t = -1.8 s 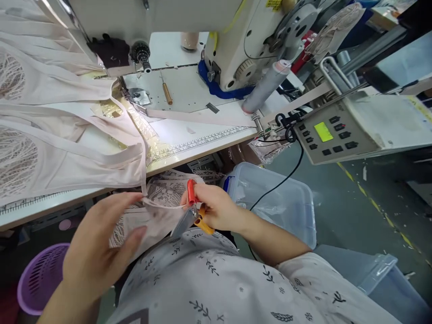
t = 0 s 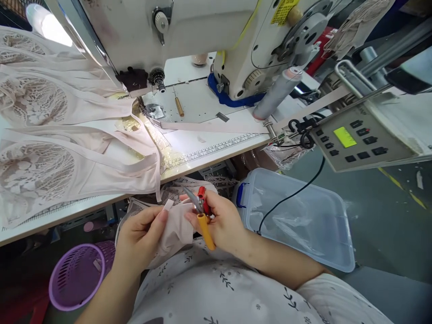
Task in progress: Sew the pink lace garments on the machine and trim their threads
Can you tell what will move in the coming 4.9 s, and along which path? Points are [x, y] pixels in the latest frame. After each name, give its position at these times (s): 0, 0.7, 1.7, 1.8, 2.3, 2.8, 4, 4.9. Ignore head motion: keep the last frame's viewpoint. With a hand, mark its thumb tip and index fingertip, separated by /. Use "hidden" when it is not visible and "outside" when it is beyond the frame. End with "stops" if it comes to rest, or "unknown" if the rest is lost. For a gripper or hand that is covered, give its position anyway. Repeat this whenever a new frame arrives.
scissors with red and yellow handles: [201, 212] [202, 190] [201, 180] [206, 180] [209, 179] [211, 175] [209, 181] [213, 198]
pink lace bra: [167, 225] [177, 222] [163, 233] [162, 236] [159, 238] [161, 233] [162, 230] [167, 223]
left hand: [170, 212]/[173, 215] [174, 212]/[177, 219] [160, 224]/[170, 223] [154, 230]/[165, 227] [152, 223]/[162, 232] [160, 219]/[169, 219] [166, 221]/[173, 223] [157, 242]/[165, 243]
right hand: [185, 219]/[189, 208] [182, 210]/[192, 194] [178, 201]/[193, 193] [183, 198]/[196, 193] [188, 194]/[199, 192] [189, 191]/[199, 189] [191, 197]/[195, 192] [188, 216]/[195, 208]

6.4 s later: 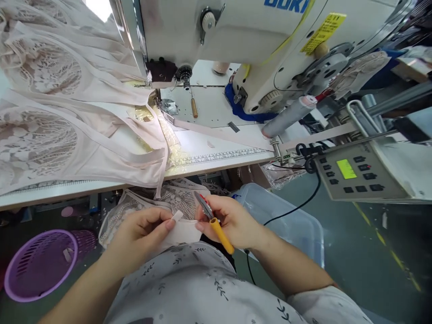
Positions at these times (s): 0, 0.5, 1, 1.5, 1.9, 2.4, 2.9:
scissors with red and yellow handles: [212, 218] [226, 221] [224, 218] [223, 219] [222, 218] [226, 211] [222, 218]
pink lace bra: [169, 221] [164, 217] [162, 216] [161, 218] [160, 216] [163, 214] [164, 216]
left hand: [176, 221]/[175, 234] [187, 218]/[184, 235] [186, 217]/[182, 233] [189, 216]/[186, 228] [189, 216]/[184, 229] [183, 218]/[177, 227] [182, 218]/[183, 226]
right hand: [192, 233]/[210, 222] [236, 260]/[240, 223] [229, 250]/[245, 223] [224, 256]/[241, 223] [216, 240]/[239, 221] [227, 239]/[241, 214] [217, 248]/[236, 220]

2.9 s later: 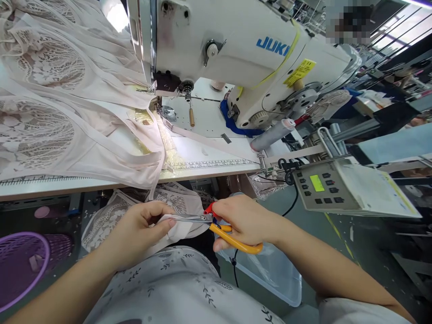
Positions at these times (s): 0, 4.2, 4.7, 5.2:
scissors with red and yellow handles: [211, 221] hidden hidden [184, 255]
pink lace bra: [157, 216] [107, 213] stops
pink lace bra: [71, 140] [73, 157] [96, 199] [120, 243]
left hand: [175, 218]/[175, 227] outside unknown

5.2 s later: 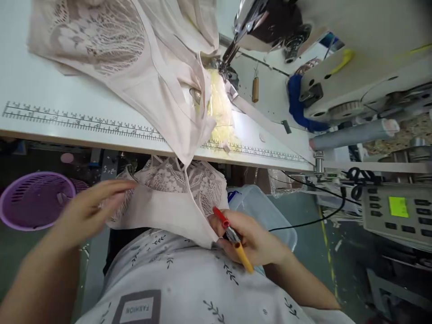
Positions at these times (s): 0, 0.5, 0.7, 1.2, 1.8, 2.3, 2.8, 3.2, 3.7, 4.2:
scissors with red and yellow handles: [233, 238] [232, 209] [214, 203] [216, 193] [241, 212] [241, 209] [237, 213] [240, 211] [289, 218] [273, 209]
pink lace bra: [169, 212] [166, 214] [164, 218] [166, 215] [196, 205] [194, 202] [188, 200] [188, 200] [208, 202] [210, 203]
left hand: [143, 202]/[153, 189] [187, 205]/[183, 218] [184, 209]/[171, 223] [185, 215]/[188, 227] [216, 205]/[218, 199] [216, 202]/[216, 205] [224, 205]/[218, 207] [205, 195]/[199, 198] [229, 195]/[228, 185] [248, 207]/[237, 210]
right hand: [223, 242]/[227, 238] [243, 245]/[235, 222] [219, 238]/[231, 210] [220, 228]/[223, 205] [228, 218]/[240, 212] [231, 211]/[245, 211] [227, 211]/[238, 211] [227, 212]/[235, 211] [265, 212]/[276, 212] [258, 210]/[266, 210]

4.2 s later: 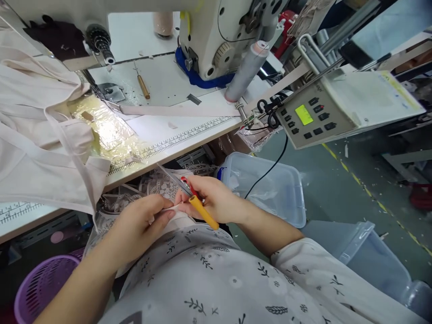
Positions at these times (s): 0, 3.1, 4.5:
scissors with red and yellow handles: [193, 198] [286, 158] [177, 221]
pink lace bra: [165, 216] [155, 212] [155, 212]
pink lace bra: [34, 162] [34, 162] [135, 239]
left hand: [172, 210]/[173, 215] [159, 262]/[162, 255] [77, 262]/[91, 251]
right hand: [177, 209]/[188, 203] [267, 172]/[275, 169] [163, 237]/[176, 228]

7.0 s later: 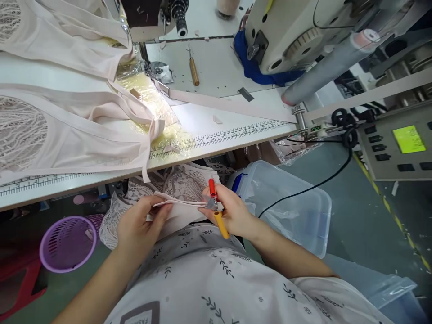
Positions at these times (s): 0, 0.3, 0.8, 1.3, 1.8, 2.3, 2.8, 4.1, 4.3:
scissors with red and yellow handles: [216, 207] [220, 204] [221, 206] [197, 189] [215, 199] [222, 214] [216, 206] [204, 218] [213, 214]
pink lace bra: [172, 209] [173, 207] [174, 211] [173, 222] [174, 219] [172, 218] [175, 214] [173, 215] [176, 220]
left hand: [166, 204]/[165, 206] [167, 201]/[152, 190] [171, 205]/[168, 204] [173, 229]/[179, 235] [169, 213]/[168, 216] [171, 209]/[172, 207] [167, 209]/[163, 207] [188, 214]/[188, 221] [190, 215]/[190, 223]
right hand: [199, 208]/[212, 205] [200, 207]/[212, 206] [200, 210]/[212, 208] [195, 219]/[201, 208] [201, 228]/[207, 209] [203, 217]/[219, 215] [202, 210]/[211, 207] [190, 231]/[205, 222] [197, 236]/[205, 224]

